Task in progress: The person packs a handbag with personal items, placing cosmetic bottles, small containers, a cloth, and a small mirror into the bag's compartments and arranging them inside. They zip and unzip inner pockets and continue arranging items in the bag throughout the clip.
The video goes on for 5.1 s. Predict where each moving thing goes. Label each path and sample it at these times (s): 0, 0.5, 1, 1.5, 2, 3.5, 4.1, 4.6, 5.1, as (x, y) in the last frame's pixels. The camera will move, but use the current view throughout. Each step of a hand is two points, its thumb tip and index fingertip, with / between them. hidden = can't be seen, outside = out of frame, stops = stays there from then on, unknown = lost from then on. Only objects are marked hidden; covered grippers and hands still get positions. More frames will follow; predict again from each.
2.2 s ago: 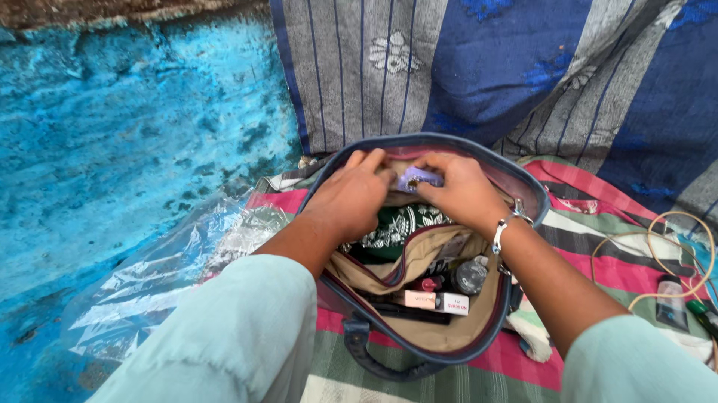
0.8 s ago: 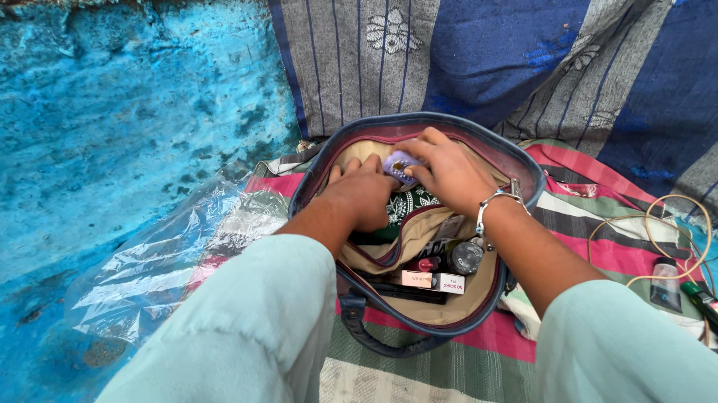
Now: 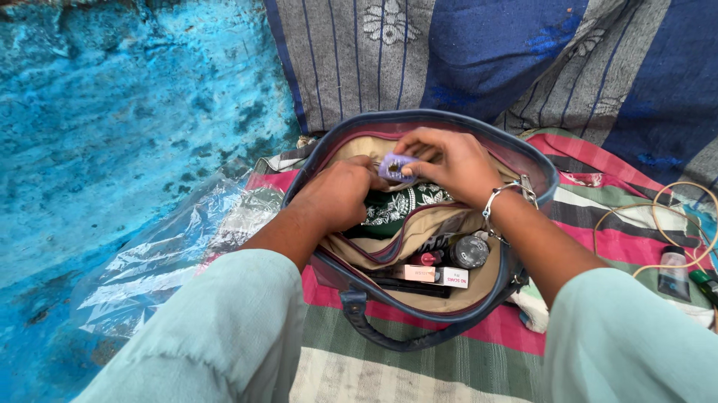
navy and maroon handbag: (415, 228) (415, 228) (415, 231) (414, 232) (415, 230) (414, 226) (401, 223) (394, 220) (385, 204)
small purple hair clip: (396, 168) (390, 172) (387, 181) (392, 187) (394, 186) hidden hidden hidden hidden
left hand: (353, 208)/(386, 188) (351, 210)/(384, 194) (349, 208)/(379, 192) (351, 208)/(383, 190) (353, 213)/(379, 187) (353, 217)/(386, 186) (359, 242)/(394, 175) (386, 256)/(369, 222) (398, 251)/(382, 229)
right hand: (405, 171)/(398, 151) (401, 178)/(397, 154) (405, 186)/(400, 178) (409, 191)/(407, 188) (414, 197)/(411, 187) (413, 209)/(401, 188) (466, 162)/(446, 152) (618, 261)/(608, 252) (601, 311)/(594, 293)

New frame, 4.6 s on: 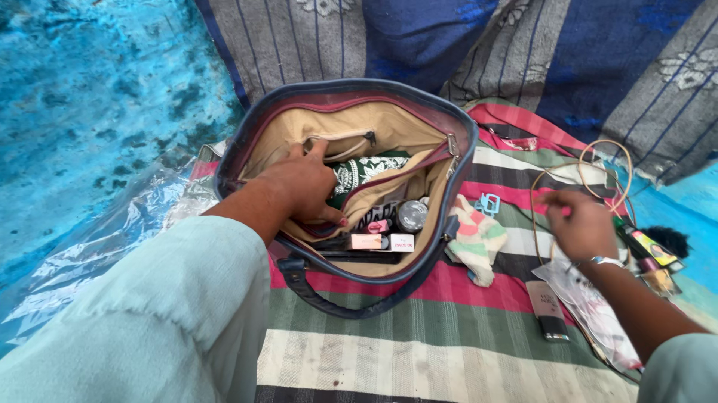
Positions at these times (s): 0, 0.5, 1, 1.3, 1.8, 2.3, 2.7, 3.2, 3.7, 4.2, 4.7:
navy and maroon handbag: (346, 193) (336, 178) (316, 177) (315, 178) (320, 184) (320, 183) (312, 180) (336, 185) (334, 188) (338, 194) (342, 195)
beige foundation bottle with maroon cap: (659, 278) (659, 278) (659, 278) (659, 278) (668, 280) (669, 260) (575, 203) (524, 101) (388, 191) (351, 218) (356, 230)
left hand: (341, 227)/(322, 197) (352, 221)/(336, 202) (342, 215)/(331, 200) (342, 216)/(333, 200) (338, 212)/(327, 195) (340, 212)/(328, 195) (336, 213)/(329, 199) (348, 235)/(335, 205) (326, 219)/(324, 201) (321, 207)/(320, 195) (323, 207)/(325, 193)
right hand: (551, 209)/(542, 202) (542, 256)/(535, 241) (559, 270)/(568, 241) (614, 273)/(633, 250) (661, 294)/(681, 275) (664, 264)/(680, 258) (567, 205)/(591, 192) (523, 113)/(557, 73) (393, 204)/(387, 180) (364, 220)/(352, 209) (365, 239)/(352, 232)

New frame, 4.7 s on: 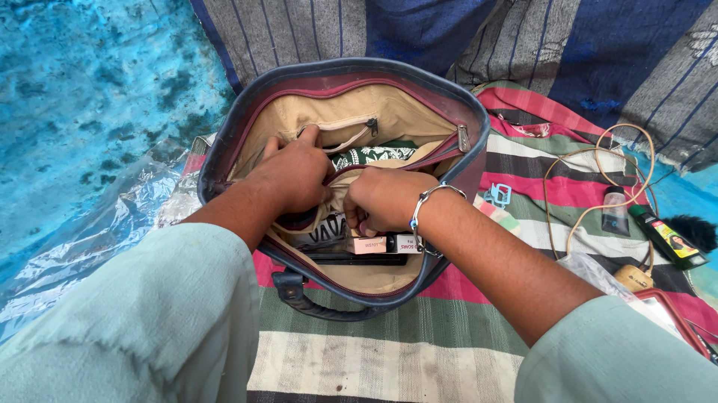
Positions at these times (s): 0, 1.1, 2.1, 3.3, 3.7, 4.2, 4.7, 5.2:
navy and maroon handbag: (346, 186) (341, 184) (331, 181) (310, 183) (317, 181) (312, 183) (312, 179) (329, 180)
hair oil bottle with green cap: (668, 237) (668, 237) (668, 237) (667, 235) (674, 238) (673, 246) (655, 233) (583, 184)
left hand: (324, 199)/(327, 184) (328, 201)/(323, 186) (322, 216)/(330, 186) (318, 209)/(326, 169) (316, 205)/(322, 169) (311, 207)/(316, 172) (325, 211)/(340, 174) (325, 220)/(339, 183)
right hand: (371, 233)/(356, 226) (368, 212)/(360, 204) (445, 64)/(436, 56) (663, 255)/(686, 233) (667, 265)/(709, 238) (667, 266)/(698, 256) (669, 224)/(664, 232) (568, 189)/(562, 186)

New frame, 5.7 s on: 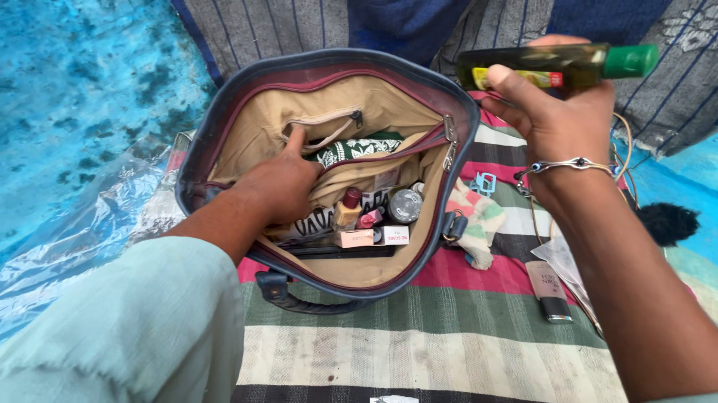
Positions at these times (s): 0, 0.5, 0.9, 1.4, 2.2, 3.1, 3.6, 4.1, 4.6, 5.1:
navy and maroon handbag: (331, 179) (336, 179) (338, 179) (344, 186) (346, 181) (345, 180) (341, 181) (347, 178) (338, 179) (330, 180)
hair oil bottle with green cap: (550, 67) (342, 148) (323, 198) (329, 216) (329, 225) (325, 234) (328, 236) (319, 224) (328, 230) (328, 230)
left hand: (297, 203)/(319, 184) (313, 203)/(336, 175) (302, 191)/(317, 170) (304, 195)/(320, 174) (300, 196)/(320, 173) (295, 192)/(316, 174) (295, 193)/(317, 172) (305, 175)/(319, 159) (286, 203)/(314, 187) (284, 204)/(322, 183)
right hand: (496, 77)/(531, 48) (343, 172)/(338, 146) (330, 221)/(325, 197) (333, 239)/(326, 214) (340, 247)/(332, 225) (334, 263)/(326, 233) (345, 252)/(334, 232) (339, 239)/(333, 219) (352, 226)/(338, 206) (369, 200)/(355, 189)

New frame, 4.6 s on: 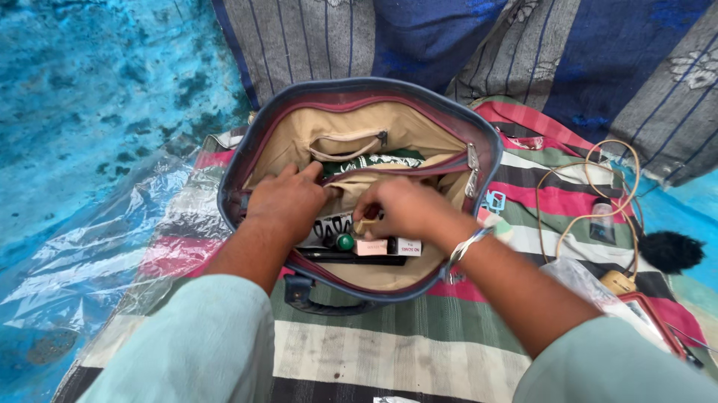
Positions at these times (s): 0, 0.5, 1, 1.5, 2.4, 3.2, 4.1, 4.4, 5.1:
navy and maroon handbag: (359, 190) (351, 191) (357, 189) (352, 191) (359, 179) (388, 175) (361, 182) stops
left hand: (308, 211)/(336, 197) (307, 211)/(344, 194) (310, 208)/(347, 191) (312, 207)/(347, 193) (311, 174)/(332, 169) (330, 161)/(343, 160) (332, 160)/(378, 134) stops
right hand: (370, 237)/(358, 217) (388, 213)/(375, 202) (389, 217)/(380, 206) (392, 210)/(380, 197) (422, 181)/(421, 161) (446, 161)/(446, 124) (450, 121)/(443, 114) (546, 139)/(547, 120) (525, 285)/(549, 258)

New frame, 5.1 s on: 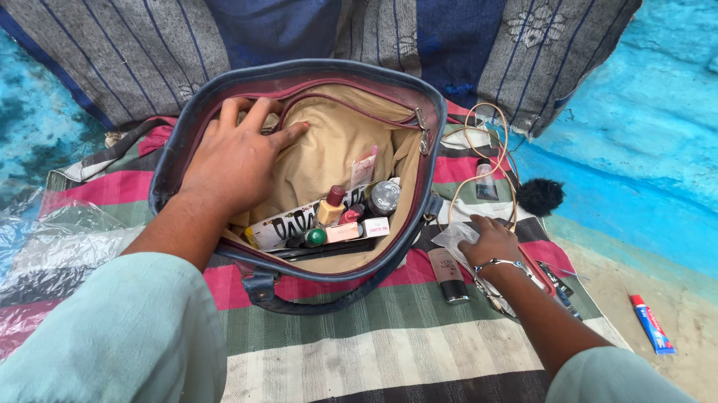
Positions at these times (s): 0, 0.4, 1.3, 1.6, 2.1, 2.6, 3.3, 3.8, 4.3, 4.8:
navy and maroon handbag: (301, 175) (302, 175) (305, 175) (306, 173) (307, 171) (308, 171) (309, 179) (309, 179) (308, 181) (318, 180)
small red-framed mirror: (536, 272) (536, 272) (536, 272) (536, 272) (536, 272) (515, 256) (521, 254) (532, 108) (364, 95) (287, 219)
left hand: (266, 161)/(308, 125) (263, 162)/(308, 126) (261, 168)/(306, 128) (261, 171)/(306, 129) (263, 171)/(308, 129) (262, 174)/(307, 130) (268, 175)/(308, 132) (277, 190)/(308, 138) (278, 191)/(309, 139) (296, 190)/(309, 127)
right hand: (461, 243)/(473, 216) (456, 275)/(463, 245) (459, 281)/(464, 248) (467, 272)/(472, 246) (481, 270)/(481, 253) (503, 264)/(514, 244) (524, 257)/(533, 249) (551, 116)/(573, 105) (395, 92)/(412, 44) (314, 210)/(314, 196)

